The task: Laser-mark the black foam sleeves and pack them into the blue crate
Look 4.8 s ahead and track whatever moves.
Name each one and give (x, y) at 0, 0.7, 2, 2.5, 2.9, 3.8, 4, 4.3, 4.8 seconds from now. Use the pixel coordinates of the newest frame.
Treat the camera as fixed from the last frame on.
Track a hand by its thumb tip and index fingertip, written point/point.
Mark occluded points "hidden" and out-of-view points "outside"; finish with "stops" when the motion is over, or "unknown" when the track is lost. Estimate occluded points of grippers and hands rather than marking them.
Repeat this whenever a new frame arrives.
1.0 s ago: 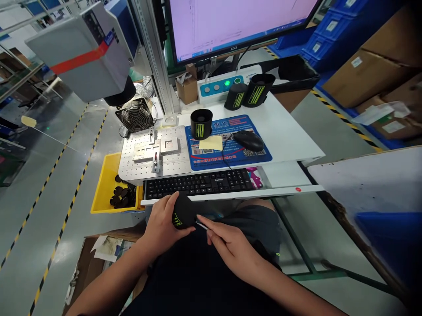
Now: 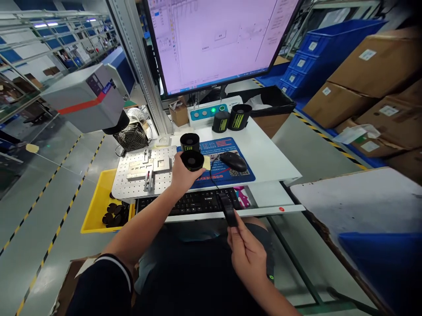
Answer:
tall black sleeve with green stripes: hidden hidden hidden hidden (115, 311) (158, 253) (165, 248) (167, 250) (184, 243)
round black end cap: (228, 211) (160, 250) hidden hidden hidden hidden hidden hidden hidden
thin metal pry tool: hidden hidden (171, 251) (174, 248) (175, 249) (187, 242) (191, 239) (192, 240) (206, 271)
left hand: (203, 169)/(183, 152) (158, 262)/(161, 250) unknown
right hand: (232, 230)/(232, 211) (176, 256)/(166, 240) (172, 255)/(169, 245) (174, 252)/(172, 243) (174, 252)/(173, 243) (175, 262)/(176, 234) (182, 255)/(180, 228) (183, 256)/(181, 229) (200, 228)/(201, 246)

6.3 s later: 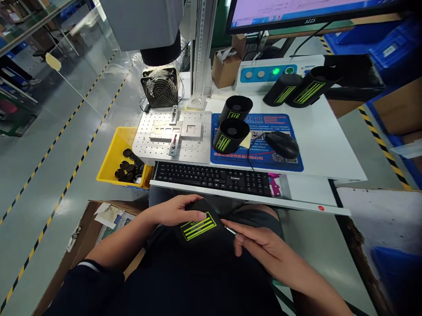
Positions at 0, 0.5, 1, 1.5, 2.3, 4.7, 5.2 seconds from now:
tall black sleeve with green stripes: (200, 225) (200, 226) (199, 225) (201, 225) (262, 184) hidden hidden
thin metal pry tool: (231, 231) (231, 236) (231, 240) (226, 236) hidden (191, 220) (189, 218)
left hand: (207, 216)/(212, 207) (208, 219)/(214, 212) (204, 231)/(213, 212) (201, 237)/(213, 209) (275, 187)/(248, 148) (123, 211)/(124, 215) unknown
right hand: (239, 235)/(220, 219) (241, 241)/(220, 221) (242, 243)/(219, 223) (229, 237)/(215, 213) (308, 218)/(295, 200) (191, 227)/(190, 215) (188, 224)/(188, 213)

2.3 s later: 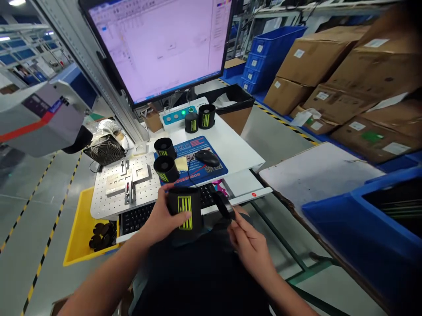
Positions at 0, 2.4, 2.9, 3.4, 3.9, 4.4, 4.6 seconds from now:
tall black sleeve with green stripes: (185, 212) hidden hidden hidden hidden (184, 143) (184, 143)
tall black sleeve with green stripes: hidden hidden hidden hidden outside (143, 273) (162, 267)
thin metal pry tool: hidden (165, 268) (163, 267) (162, 264) (164, 264) (179, 257) (189, 257)
left hand: (190, 212)/(173, 184) (101, 296)/(104, 301) unknown
right hand: (230, 222)/(227, 207) (163, 279)/(166, 263) (160, 276)/(164, 261) (161, 272)/(163, 260) (163, 269)/(161, 255) (180, 259)/(171, 253) (185, 264)/(178, 244)

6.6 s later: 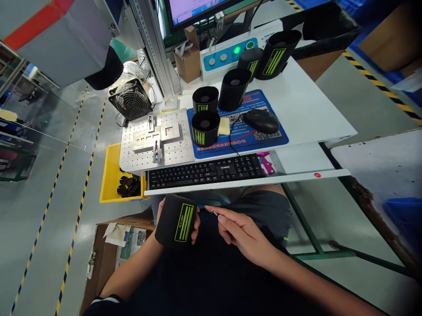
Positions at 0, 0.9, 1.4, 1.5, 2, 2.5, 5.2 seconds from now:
tall black sleeve with green stripes: (176, 221) (208, 229) (208, 230) (208, 230) (215, 226) (216, 227) hidden
left hand: (168, 197)/(198, 210) (188, 206)/(201, 206) (208, 231)/(201, 205) (209, 237)/(200, 204) (217, 249)/(202, 200) (217, 249)/(204, 200) unknown
right hand: (219, 214)/(203, 207) (219, 218)/(213, 199) (221, 218)/(213, 199) (221, 218)/(213, 199) (227, 209)/(213, 195) (229, 210)/(214, 196) unknown

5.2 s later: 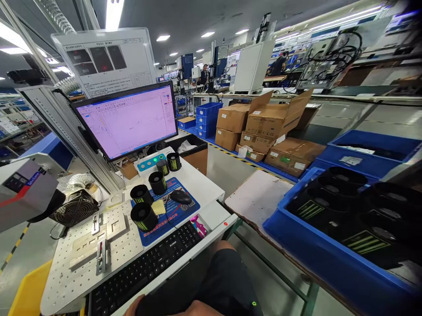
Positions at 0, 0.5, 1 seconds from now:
tall black sleeve with green stripes: hidden (161, 301) (206, 256)

